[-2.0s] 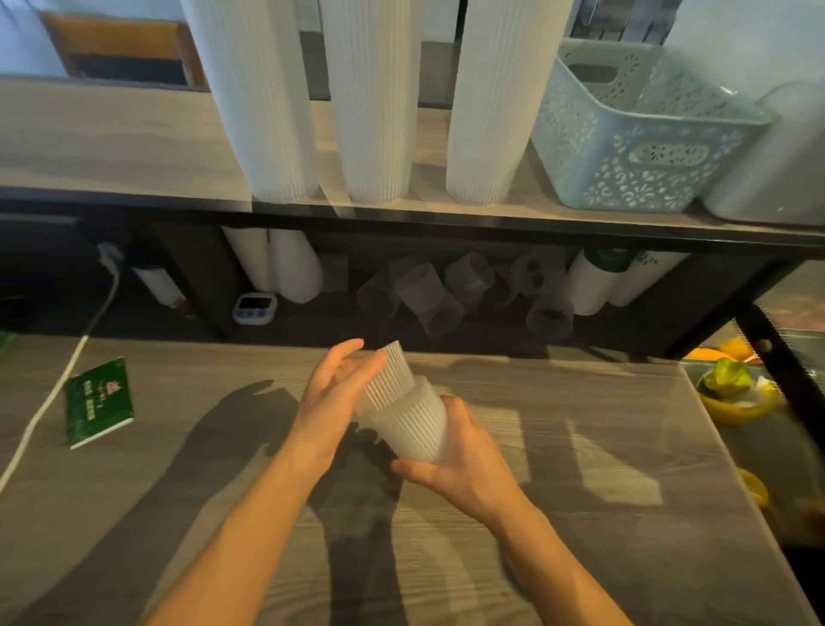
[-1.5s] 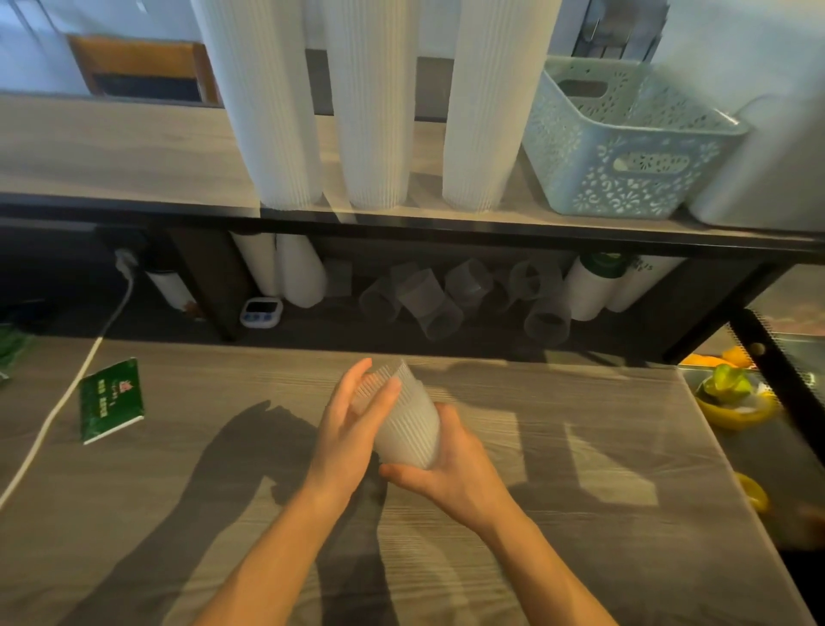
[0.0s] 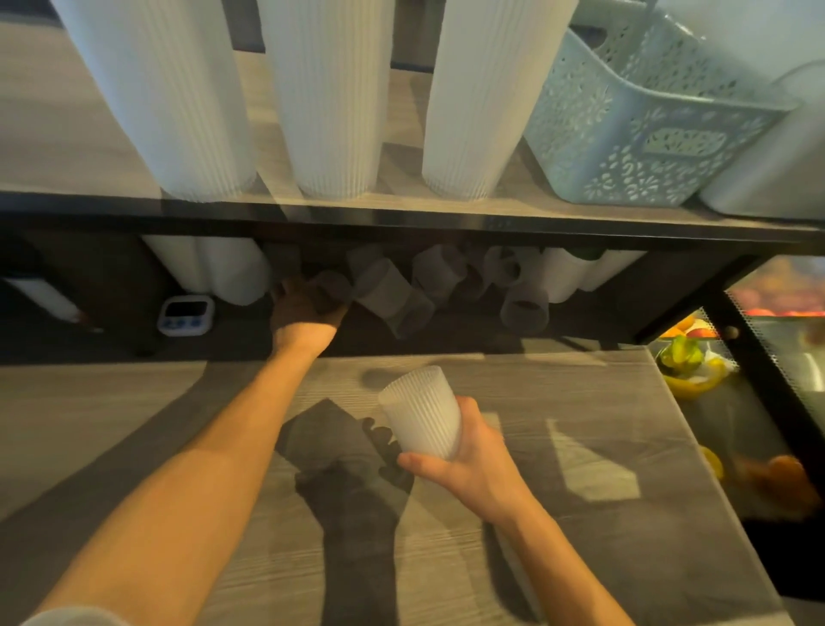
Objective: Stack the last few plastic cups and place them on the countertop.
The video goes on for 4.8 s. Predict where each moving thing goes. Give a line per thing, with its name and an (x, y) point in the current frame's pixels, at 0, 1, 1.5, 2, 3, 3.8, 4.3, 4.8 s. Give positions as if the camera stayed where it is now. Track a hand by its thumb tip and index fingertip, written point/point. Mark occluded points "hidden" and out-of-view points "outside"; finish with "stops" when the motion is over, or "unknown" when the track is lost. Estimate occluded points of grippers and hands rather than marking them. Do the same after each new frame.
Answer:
short stack of ribbed plastic cups: (425, 417) (394, 449) (417, 449) (444, 422) (427, 419) (404, 426) (396, 413) (408, 409)
translucent ribbed plastic cup: (329, 290) (350, 406) (404, 421) hidden hidden hidden hidden hidden
translucent ribbed plastic cup: (383, 287) (383, 287) (383, 287) (383, 287) (347, 373) (398, 442) hidden hidden
translucent ribbed plastic cup: (284, 262) (284, 262) (284, 262) (284, 262) (284, 262) (284, 262) (284, 262) (291, 293)
left hand: (345, 300)/(312, 284) (342, 384)/(347, 368) (417, 416)/(417, 388) (390, 337)/(338, 304) (331, 335)/(320, 314) (389, 391)/(384, 350) (320, 317)/(289, 304) (287, 316)/(279, 276)
right hand: (398, 458)/(438, 407) (373, 508)/(404, 418) (382, 502)/(418, 428) (417, 455)/(458, 407) (401, 458)/(439, 401) (378, 479)/(406, 399) (377, 460)/(407, 388) (384, 450)/(418, 392)

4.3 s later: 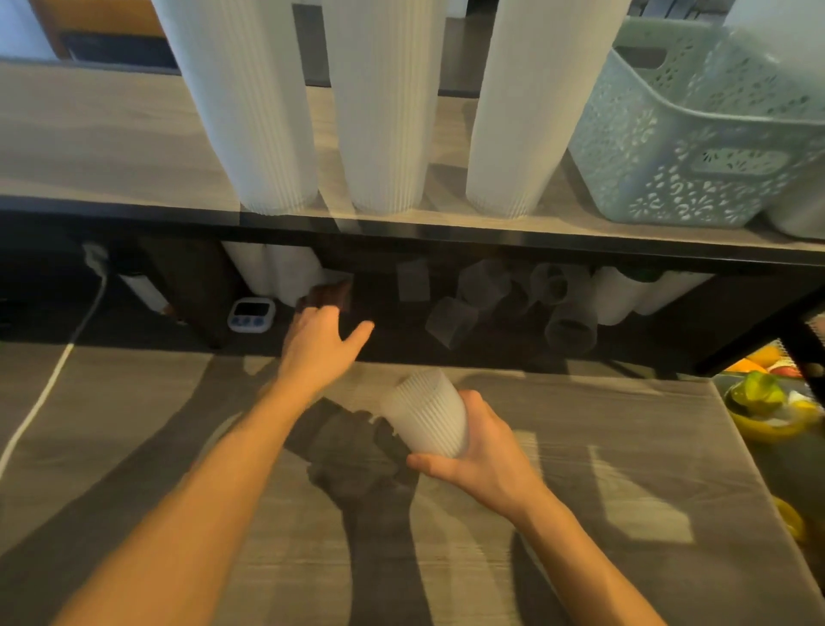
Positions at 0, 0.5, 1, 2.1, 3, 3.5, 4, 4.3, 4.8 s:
short stack of ribbed plastic cups: (429, 418) (441, 417) (437, 425) (475, 494) (548, 462) (538, 468) (535, 471) (541, 456) (575, 470)
translucent ribbed plastic cup: (335, 288) (344, 298) (348, 325) hidden hidden hidden hidden hidden hidden
translucent ribbed plastic cup: (451, 321) (451, 321) (451, 321) (451, 321) (457, 334) (448, 337) (437, 341) (490, 374) (567, 421)
left hand: (366, 323)/(340, 310) (338, 321)/(334, 284) (354, 325)/(331, 319) (478, 456)/(481, 408) (458, 364)/(454, 320) (415, 376)/(444, 349) (448, 368)/(424, 335) (509, 365)/(490, 347) (600, 437)/(571, 384)
right hand: (407, 460)/(442, 396) (416, 453)/(454, 402) (412, 463)/(449, 409) (446, 550)/(471, 456) (523, 493)/(561, 451) (512, 499)/(549, 454) (510, 507)/(545, 457) (521, 497)/(553, 435) (547, 509)/(572, 432)

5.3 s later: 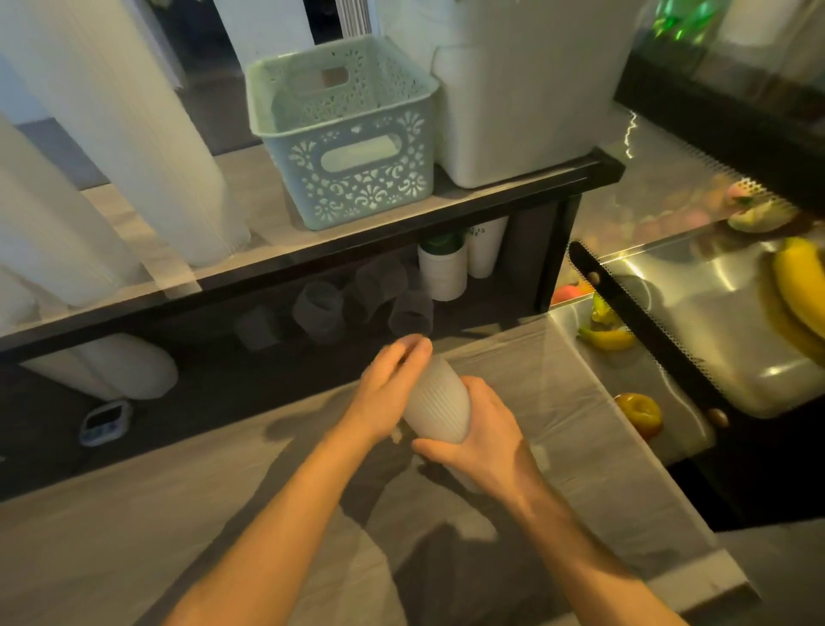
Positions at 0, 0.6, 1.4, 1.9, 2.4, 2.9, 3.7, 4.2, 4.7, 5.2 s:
short stack of ribbed plastic cups: (440, 408) (480, 384) (447, 418) (448, 453) (506, 456) (542, 448) (450, 455) (442, 444) (470, 393) (486, 392)
translucent ribbed plastic cup: (411, 314) (414, 313) (385, 368) (419, 420) hidden hidden hidden hidden hidden hidden
translucent ribbed plastic cup: (379, 280) (379, 280) (379, 280) (379, 280) (457, 397) (478, 437) (411, 391) hidden hidden hidden
left hand: (428, 347)/(431, 343) (438, 314)/(418, 322) (376, 363)/(371, 338) (437, 442)/(418, 387) (462, 373)/(452, 337) (501, 475)/(490, 424) (418, 419)/(396, 379) (418, 399)/(413, 379) (433, 301)/(400, 272) (431, 296)/(399, 276)
right hand: (414, 447)/(446, 385) (458, 411)/(496, 357) (432, 459)/(461, 398) (429, 507)/(441, 423) (493, 504)/(512, 427) (525, 491)/(548, 415) (432, 512)/(458, 432) (422, 493)/(452, 420) (450, 426)/(483, 374) (465, 423)/(498, 371)

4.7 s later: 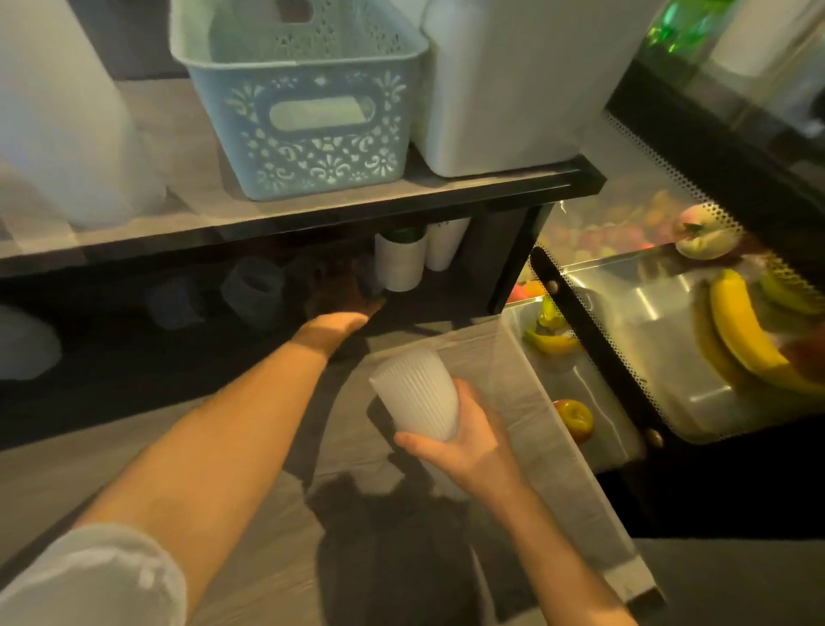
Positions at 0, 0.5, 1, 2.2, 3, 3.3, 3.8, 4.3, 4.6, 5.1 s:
short stack of ribbed plastic cups: (421, 403) (439, 402) (379, 422) (350, 424) (338, 431) (302, 459) (261, 497) (284, 477) (322, 430) (337, 416)
translucent ribbed plastic cup: (362, 275) (365, 275) (307, 354) hidden hidden hidden hidden hidden hidden hidden
translucent ribbed plastic cup: (253, 287) (253, 287) (253, 287) (254, 284) (222, 353) (172, 416) (156, 479) hidden hidden hidden
translucent ribbed plastic cup: hidden hidden hidden hidden (249, 305) (249, 305) (249, 305) (249, 305) (249, 305) (271, 302)
left hand: (387, 294)/(354, 257) (386, 288)/(352, 261) (297, 347)/(289, 309) (278, 293)/(248, 279) (229, 372)/(189, 345) (163, 441)/(164, 376) (131, 504)/(156, 388) (224, 433)/(263, 374) (261, 322)/(229, 300) (293, 306)/(250, 280)
right hand: (397, 439)/(436, 382) (414, 437)/(452, 380) (357, 469)/(398, 396) (327, 472)/(368, 399) (311, 480)/(357, 409) (279, 522)/(325, 440) (238, 574)/(276, 454) (263, 548)/(299, 448) (309, 479)/(347, 414) (318, 459)/(359, 401)

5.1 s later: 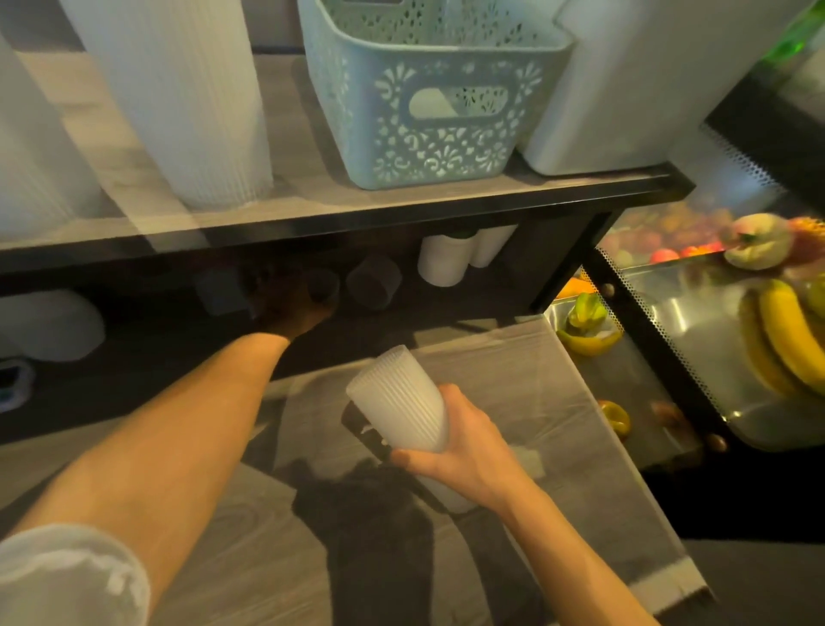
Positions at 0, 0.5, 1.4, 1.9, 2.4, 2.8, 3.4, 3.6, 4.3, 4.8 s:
short stack of ribbed plastic cups: (406, 410) (385, 422) (375, 449) (437, 396) (446, 394) (420, 413) (305, 479) (286, 474) (294, 433) (340, 423)
translucent ribbed plastic cup: (317, 290) (290, 343) (331, 409) hidden hidden hidden hidden hidden hidden hidden
translucent ribbed plastic cup: (374, 281) (374, 281) (374, 281) (374, 281) (377, 277) (324, 341) (176, 447) (161, 465) hidden hidden
translucent ribbed plastic cup: (220, 292) (220, 292) (220, 292) (220, 292) (220, 292) (220, 292) (220, 292) (220, 292) (220, 292) (223, 310)
left hand: (342, 296)/(294, 268) (296, 341)/(287, 335) (322, 359)/(341, 337) (385, 280)/(339, 254) (388, 284)/(361, 273) (314, 318)/(306, 325) (182, 398)/(190, 367) (179, 409)/(191, 375) (228, 318)/(186, 287) (238, 317)/(223, 289)
right hand: (392, 454)/(426, 396) (372, 474)/(405, 408) (360, 520)/(389, 423) (420, 440)/(456, 382) (431, 432)/(467, 375) (402, 461)/(438, 400) (289, 561)/(324, 455) (276, 570)/(306, 448) (280, 501)/(317, 400) (324, 479)/(361, 401)

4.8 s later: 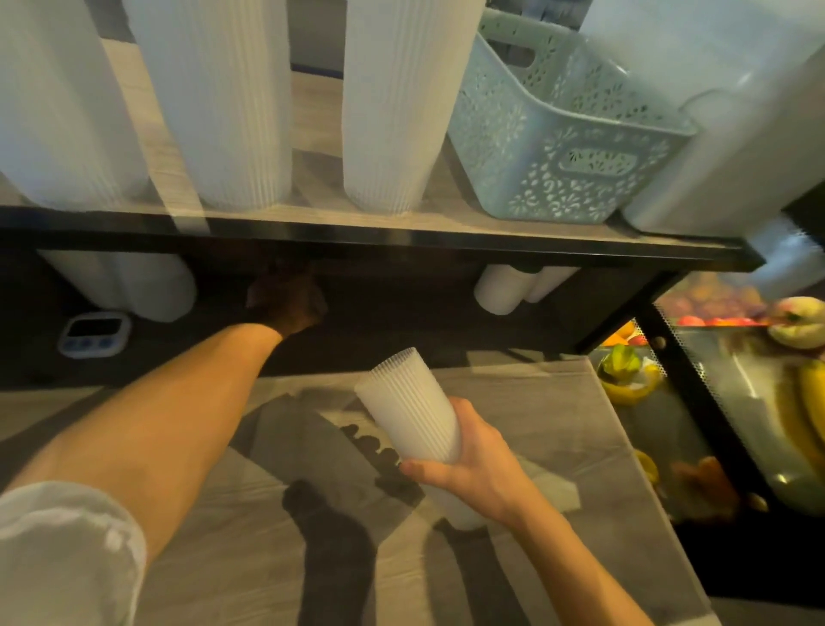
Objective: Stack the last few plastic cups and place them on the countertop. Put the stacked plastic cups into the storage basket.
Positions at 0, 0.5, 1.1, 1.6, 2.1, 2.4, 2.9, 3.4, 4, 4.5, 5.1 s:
short stack of ribbed plastic cups: (416, 419) (370, 434) (364, 484) (370, 425) (246, 323) outside outside outside outside (56, 5) outside
tall stack of ribbed plastic cups: (405, 93) (405, 93) (405, 93) (405, 93) (405, 93) (405, 93) (405, 93) (405, 93) (405, 93) outside outside
translucent ribbed plastic cup: (304, 301) (293, 348) (297, 424) hidden hidden hidden hidden hidden hidden hidden hidden
left hand: (320, 309)/(308, 281) (288, 336)/(287, 333) (316, 437)/(275, 374) (384, 447)/(298, 358) (328, 450)/(148, 232) outside outside outside outside (216, 163)/outside (376, 109)/outside
right hand: (401, 467)/(435, 403) (356, 495)/(387, 416) (352, 586)/(375, 454) (341, 522)/(386, 404) (337, 279)/(289, 232) (176, 222)/(215, 151) (156, 200)/(227, 129) (233, 143)/(286, 82) (296, 78)/(361, 6) (344, 64)/outside outside

